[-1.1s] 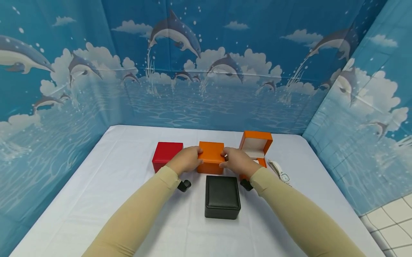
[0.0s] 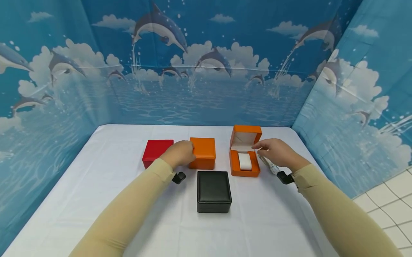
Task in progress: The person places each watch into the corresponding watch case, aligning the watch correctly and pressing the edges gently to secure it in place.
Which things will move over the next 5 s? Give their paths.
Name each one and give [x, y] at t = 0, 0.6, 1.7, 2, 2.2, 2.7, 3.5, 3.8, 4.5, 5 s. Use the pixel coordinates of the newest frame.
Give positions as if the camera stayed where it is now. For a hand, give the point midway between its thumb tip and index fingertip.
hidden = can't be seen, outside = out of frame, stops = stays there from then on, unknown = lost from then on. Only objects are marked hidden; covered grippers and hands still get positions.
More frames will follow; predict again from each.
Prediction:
left hand: [200, 155] [226, 149] [244, 154] [247, 155] [249, 156] [249, 165] stops
right hand: [261, 151] [283, 166] [281, 171] [280, 171] [280, 170] [279, 173] [276, 172] [277, 172] [276, 172] [273, 169]

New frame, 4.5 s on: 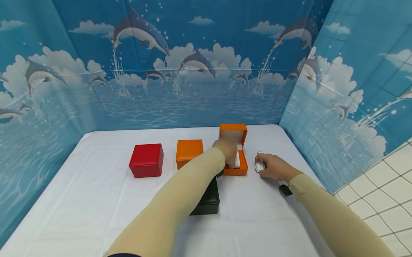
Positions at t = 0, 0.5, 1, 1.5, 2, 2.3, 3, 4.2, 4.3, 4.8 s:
white wristwatch: [259, 166] [256, 164] [254, 162] [252, 160] [249, 162] [248, 164] [250, 151] [238, 146] [238, 146] [235, 148]
white watch cushion: [236, 161] [236, 159] [235, 159] [235, 160] [235, 158] [236, 156] [234, 149] [228, 145] stops
orange watch box with cream-lined lid: [236, 150] [236, 150] [236, 150] [236, 150] [235, 150] [234, 152] [231, 157] stops
left hand: [235, 163] [234, 163] [234, 162] [235, 162] [237, 158] [240, 157] [239, 148] [233, 145] stops
right hand: [263, 170] [260, 167] [258, 163] [255, 162] [253, 163] [252, 165] [254, 151] [243, 142] [243, 142] [241, 144]

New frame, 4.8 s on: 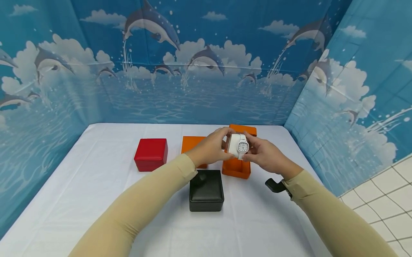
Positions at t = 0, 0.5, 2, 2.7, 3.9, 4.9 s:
white wristwatch: [243, 147] [241, 146] [237, 147] [236, 147] [232, 147] [230, 145]
white watch cushion: [236, 145] [235, 145] [231, 146] [230, 146] [228, 146] [226, 145]
left hand: [241, 145] [239, 145] [235, 146] [234, 146] [232, 146] [231, 145]
right hand: [249, 144] [245, 145] [238, 147] [238, 146] stops

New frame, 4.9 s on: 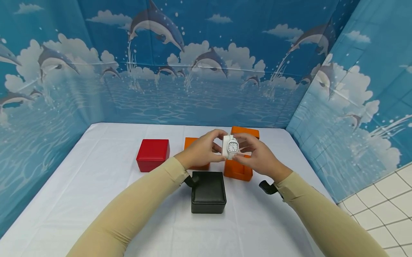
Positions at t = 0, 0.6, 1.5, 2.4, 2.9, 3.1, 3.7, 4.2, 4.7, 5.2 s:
white wristwatch: [233, 147] [232, 146] [231, 147] [231, 146] [230, 148] [231, 148] [233, 145] [234, 146] [240, 145] [241, 153]
white watch cushion: [229, 146] [229, 146] [229, 148] [229, 148] [230, 148] [230, 148] [232, 146] [234, 147] [240, 146] [240, 154]
left hand: [234, 147] [234, 146] [234, 147] [234, 148] [234, 149] [234, 149] [236, 145] [238, 146] [243, 146] [245, 154]
right hand: [239, 147] [239, 146] [239, 147] [239, 148] [238, 146] [238, 147] [242, 146] [244, 147] [250, 146] [251, 154]

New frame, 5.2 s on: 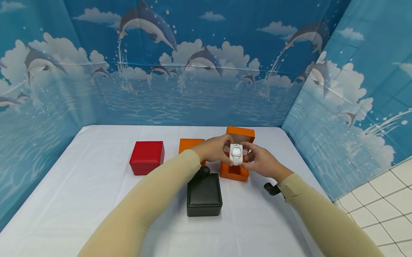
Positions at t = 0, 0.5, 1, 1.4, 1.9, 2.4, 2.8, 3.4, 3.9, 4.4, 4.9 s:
white wristwatch: [236, 153] [238, 150] [238, 151] [237, 153] [237, 155] [237, 156] [237, 157] [236, 159] stops
white watch cushion: [236, 154] [237, 151] [237, 153] [236, 154] [237, 157] [236, 159] [236, 160] [236, 162] stops
left hand: [240, 154] [242, 150] [241, 154] [240, 155] [240, 158] [240, 160] [240, 161] stops
right hand: [247, 154] [248, 151] [248, 154] [247, 155] [246, 158] [246, 159] [245, 160] [244, 163] stops

